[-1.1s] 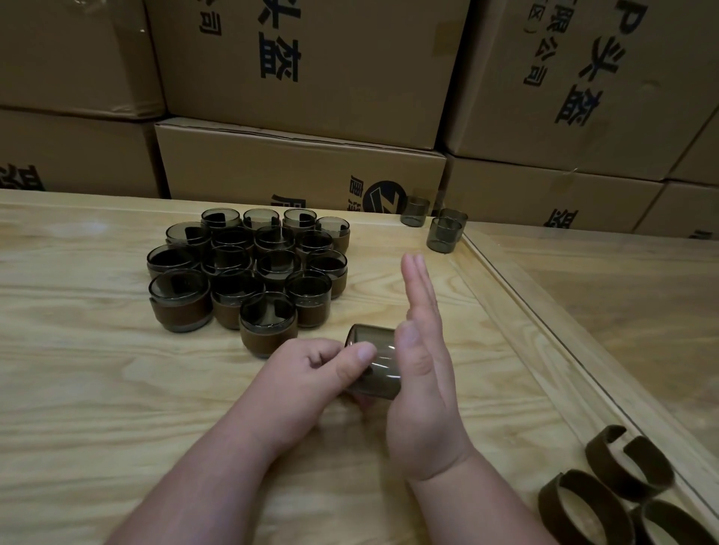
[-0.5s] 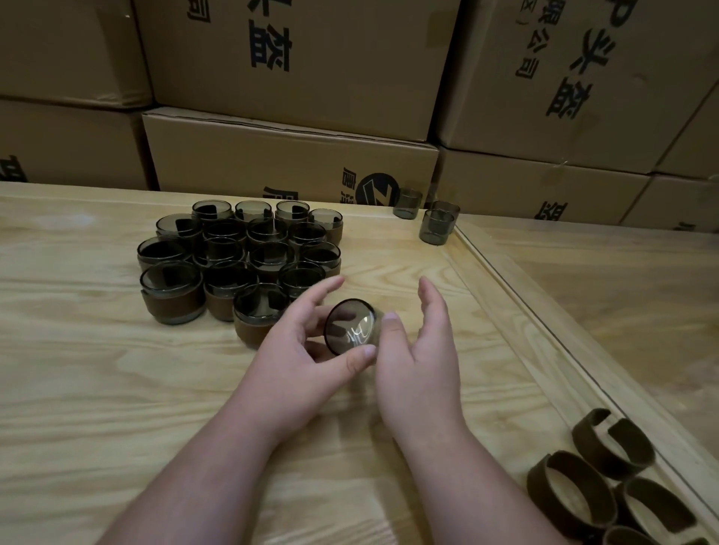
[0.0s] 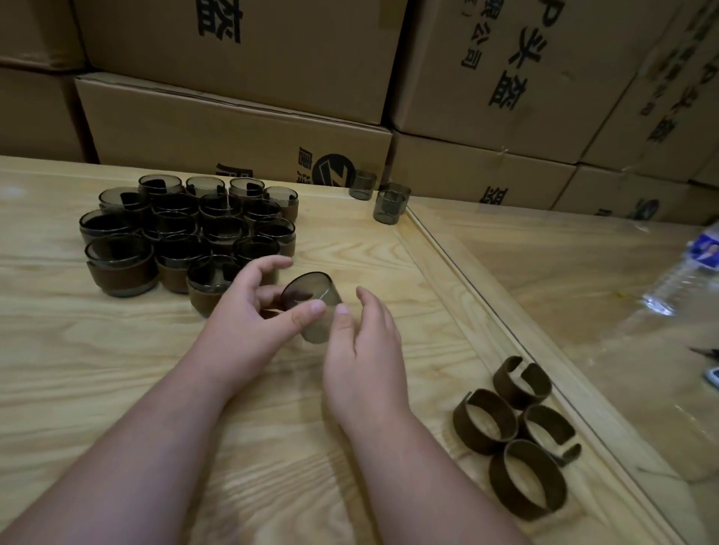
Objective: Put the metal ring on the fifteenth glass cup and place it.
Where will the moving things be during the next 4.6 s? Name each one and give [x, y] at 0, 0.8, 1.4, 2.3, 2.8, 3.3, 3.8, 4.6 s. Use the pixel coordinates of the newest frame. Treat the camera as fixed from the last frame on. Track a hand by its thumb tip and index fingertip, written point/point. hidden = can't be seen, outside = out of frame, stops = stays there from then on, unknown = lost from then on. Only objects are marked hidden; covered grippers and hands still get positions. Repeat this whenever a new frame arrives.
smoky glass cup: [312, 306] [325, 331] [323, 322] [326, 333] [321, 337] [320, 332] [322, 330] [318, 307]
brown open metal ring: [485, 420] [459, 382] [377, 311] [326, 299] [325, 303] [321, 313] [325, 319] [319, 316]
left hand: [323, 308]/[298, 260] [338, 344]/[331, 292] [332, 327]/[324, 280] [316, 311]/[307, 273] [311, 313]/[303, 291] [312, 324]/[307, 300] [310, 327]/[302, 301] [307, 335]/[298, 274]
right hand: [341, 305]/[357, 282] [367, 349]/[375, 329] [358, 309]/[381, 289] [313, 313]/[334, 272] [330, 313]/[337, 273] [349, 302]/[338, 286] [353, 305]/[345, 299] [326, 330]/[339, 286]

